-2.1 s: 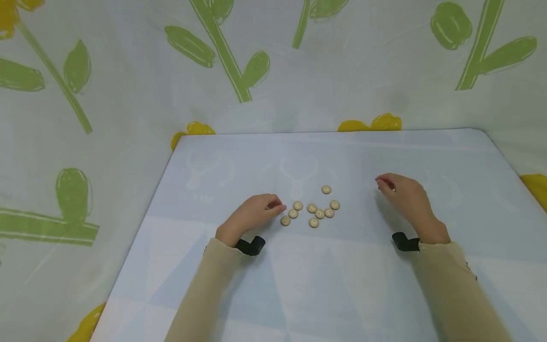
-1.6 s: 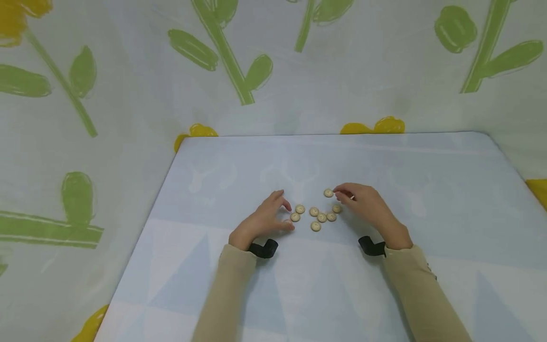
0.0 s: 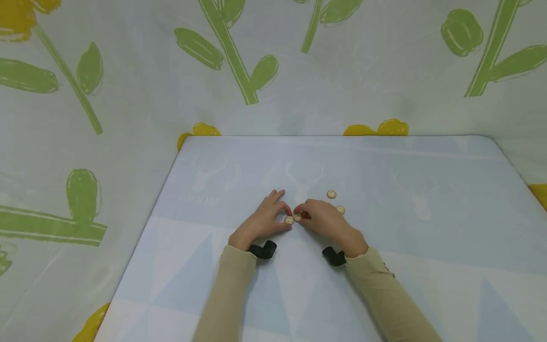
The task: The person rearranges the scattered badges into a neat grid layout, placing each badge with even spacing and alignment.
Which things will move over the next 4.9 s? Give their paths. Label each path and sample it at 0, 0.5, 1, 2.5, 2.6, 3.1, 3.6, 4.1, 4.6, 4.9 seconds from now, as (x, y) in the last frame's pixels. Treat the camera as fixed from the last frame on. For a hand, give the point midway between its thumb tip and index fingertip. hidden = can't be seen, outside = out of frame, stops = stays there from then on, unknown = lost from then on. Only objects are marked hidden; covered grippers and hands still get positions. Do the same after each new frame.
round cream badge: (297, 217) (303, 215) (307, 208) (297, 196) stops
right hand: (295, 219) (301, 217) (307, 211) (295, 196) stops

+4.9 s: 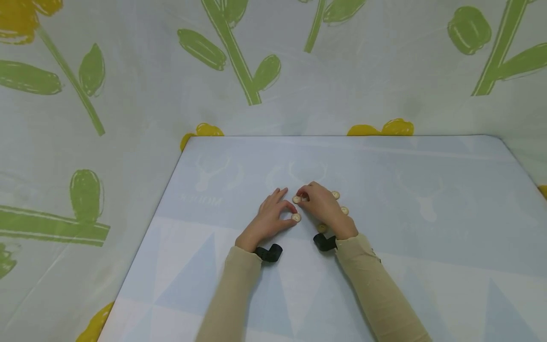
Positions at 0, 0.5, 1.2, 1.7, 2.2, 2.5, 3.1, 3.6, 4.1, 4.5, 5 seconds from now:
right hand: (296, 201) (297, 200) (297, 201) (297, 201) (297, 201) (298, 201) (303, 194) (309, 199) (308, 206) stops

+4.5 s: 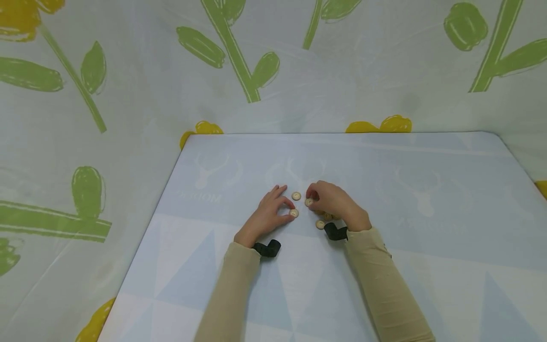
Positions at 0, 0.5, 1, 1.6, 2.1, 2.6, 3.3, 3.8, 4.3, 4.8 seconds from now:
round cream badge: (309, 201) (309, 202) (308, 201) (310, 196) (310, 194) (309, 192) (305, 181) (300, 180) stops
right hand: (307, 203) (306, 205) (306, 204) (308, 198) (309, 195) (307, 192) (304, 181) (299, 180) stops

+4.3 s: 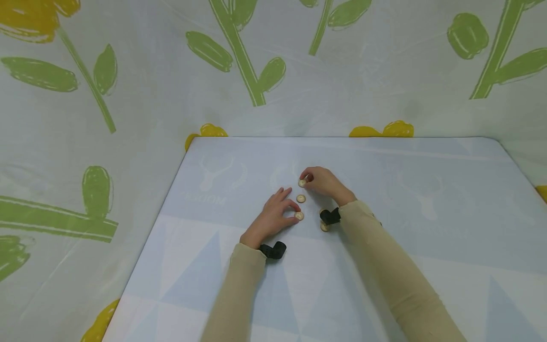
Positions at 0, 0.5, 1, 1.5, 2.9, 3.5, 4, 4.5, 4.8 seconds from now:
right hand: (302, 183) (300, 182) (302, 183) (300, 183) (301, 184) (304, 177) (319, 179) (334, 187) (338, 187)

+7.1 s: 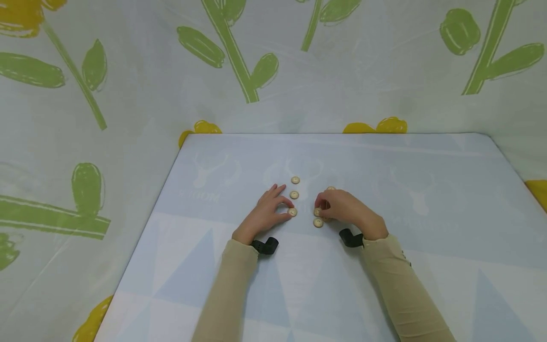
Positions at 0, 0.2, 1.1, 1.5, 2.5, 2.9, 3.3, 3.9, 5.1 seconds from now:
round cream badge: (318, 211) (317, 211) (316, 207) (316, 205) (322, 191) (322, 186) (323, 185) (323, 179) (317, 182)
right hand: (316, 213) (316, 212) (314, 210) (314, 207) (319, 193) (320, 188) (321, 187) (321, 182) (315, 185)

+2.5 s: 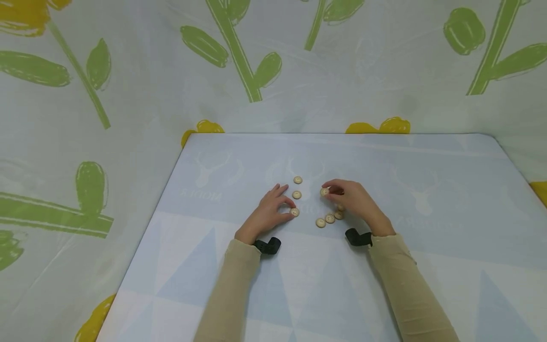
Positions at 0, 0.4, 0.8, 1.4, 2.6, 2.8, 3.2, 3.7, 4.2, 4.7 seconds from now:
round cream badge: (325, 191) (325, 186) (326, 185) (326, 179) (319, 182) stops
right hand: (322, 193) (323, 188) (324, 187) (324, 182) (318, 185) stops

